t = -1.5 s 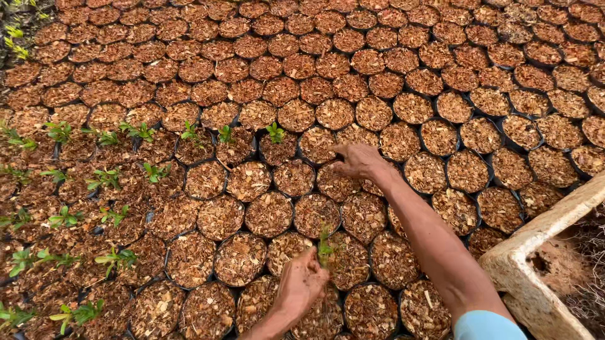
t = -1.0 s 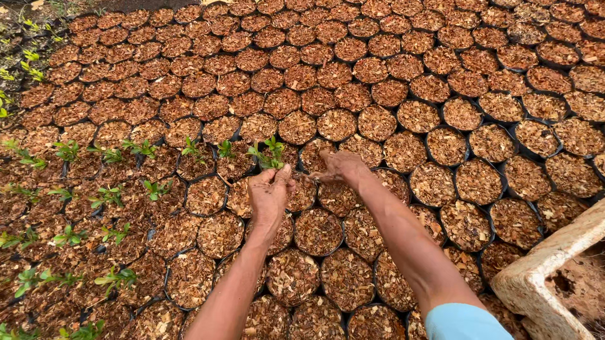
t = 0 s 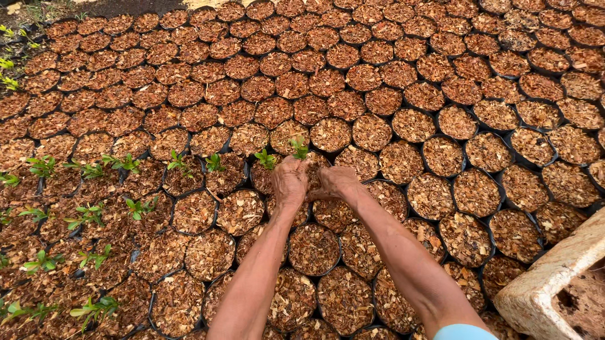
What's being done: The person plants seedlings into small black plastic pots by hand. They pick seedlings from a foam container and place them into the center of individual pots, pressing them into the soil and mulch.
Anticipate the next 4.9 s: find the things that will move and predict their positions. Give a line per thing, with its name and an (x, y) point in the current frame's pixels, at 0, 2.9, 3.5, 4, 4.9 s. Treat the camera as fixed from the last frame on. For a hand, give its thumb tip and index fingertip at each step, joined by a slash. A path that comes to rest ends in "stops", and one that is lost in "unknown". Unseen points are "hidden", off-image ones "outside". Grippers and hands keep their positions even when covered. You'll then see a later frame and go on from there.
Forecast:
green seedling: (299, 150) (314, 158) stops
left hand: (308, 164)/(303, 167) outside/(306, 313) outside outside outside
right hand: (321, 191)/(328, 196) outside outside outside outside

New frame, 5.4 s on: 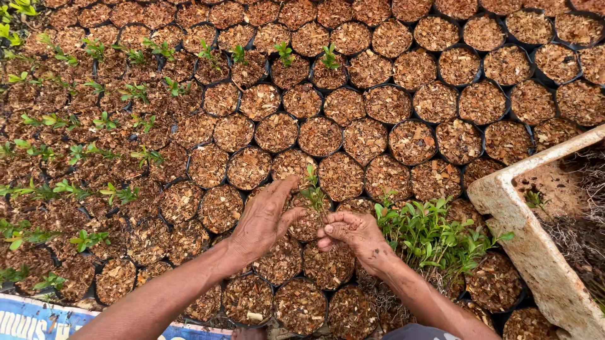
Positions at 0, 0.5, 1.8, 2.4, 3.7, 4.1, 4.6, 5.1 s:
green seedling: (314, 194) (228, 215) (161, 98) (162, 91) (210, 94) (212, 91) (217, 94) (217, 94)
left hand: (297, 218)/(300, 192) (245, 226)/(245, 222) (172, 102)/(168, 102) (175, 93)/(172, 90) (209, 104)/(213, 105) (213, 117)/(218, 110) (217, 110)/(217, 105) (365, 255)/(368, 244)
right hand: (328, 236)/(322, 228) (263, 227)/(258, 233) (214, 126)/(231, 121) (217, 129)/(233, 119) (221, 97)/(220, 99) (220, 103)/(208, 74) (339, 194)/(338, 193) (376, 232)/(376, 215)

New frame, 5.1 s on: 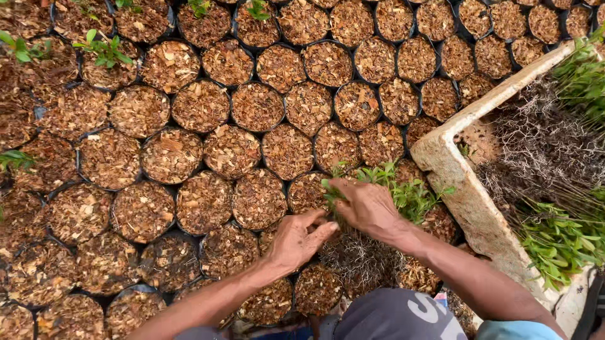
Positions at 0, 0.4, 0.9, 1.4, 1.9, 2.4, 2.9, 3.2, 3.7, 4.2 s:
green seedling: (331, 196) (308, 193) (273, 187) (267, 185) (190, 177) (141, 135) outside outside outside outside
thin small seedling: hidden hidden (311, 168) (282, 171) (268, 192) stops
left hand: (328, 234)/(328, 221) (311, 219)/(314, 207) (287, 201)/(287, 197) (274, 203)/(273, 197) (211, 196)/(210, 186) (175, 148)/(172, 140) outside outside outside outside
right hand: (337, 209)/(334, 189) (316, 180)/(311, 176) (320, 207)/(317, 201) (289, 211)/(285, 201) (250, 157)/(244, 146) (293, 40)/(303, 17) (297, 8)/(302, 13) (301, 40)/(318, 49) (292, 52)/(318, 49) (289, 56)/(312, 46)

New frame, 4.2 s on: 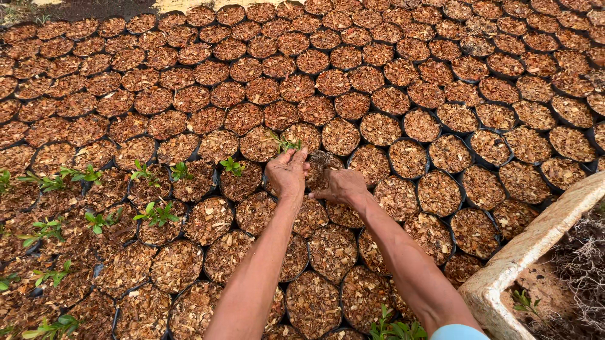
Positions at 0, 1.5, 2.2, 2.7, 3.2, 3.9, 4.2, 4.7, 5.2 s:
green seedling: (290, 145) (321, 160) (321, 160) (321, 160) (321, 160) (321, 160) hidden hidden hidden
green seedling: hidden hidden hidden hidden (338, 314) (287, 178) (305, 132) (314, 125) (322, 134)
right hand: (311, 202)/(332, 188) (340, 179)/(344, 171) (316, 184)/(325, 172) (399, 258)/(401, 225) outside (361, 188)/(369, 166) (358, 188)/(370, 172) (354, 191)/(371, 173) (360, 195)/(380, 192)

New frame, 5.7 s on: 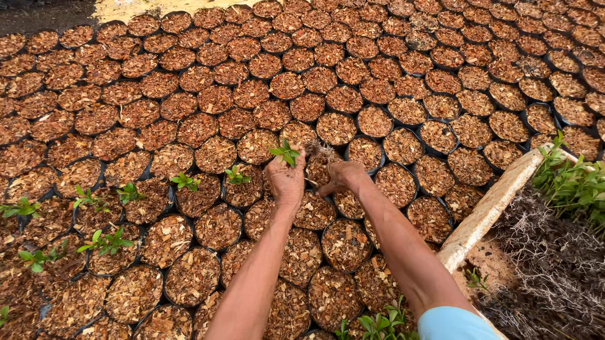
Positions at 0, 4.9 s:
green seedling: (286, 154) (326, 154)
left hand: (309, 156)/(303, 149) outside
right hand: (317, 199)/(339, 188) (320, 208)/(326, 180)

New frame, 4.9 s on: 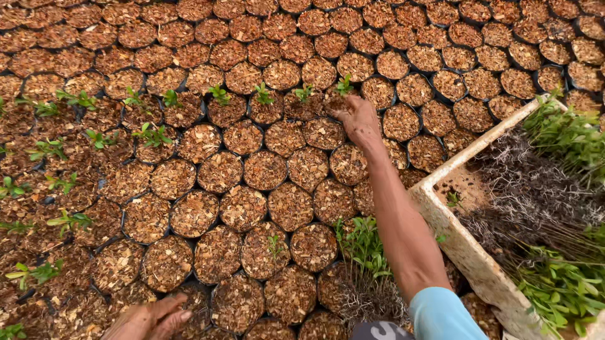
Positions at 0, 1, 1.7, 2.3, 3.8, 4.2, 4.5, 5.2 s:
thin small seedling: (274, 248) (274, 248) (268, 247) (285, 224) hidden hidden hidden hidden
green seedling: hidden (310, 247) (310, 247) (333, 230) (134, 139) (141, 135) (138, 134) (146, 136)
left hand: (187, 319)/(187, 302) (268, 274)/(268, 282) (268, 277)/(268, 273) (293, 254)/(295, 248) (144, 149)/(145, 148) (158, 145)/(157, 143) (154, 143)/(152, 141) (160, 138)/(157, 140)
right hand: (335, 120)/(343, 98) (361, 275)/(366, 262) (412, 267)/(413, 261) (335, 272)/(337, 261) (190, 169)/(197, 147) (197, 163)/(197, 145) (193, 158)/(204, 146) (206, 164)/(216, 153)

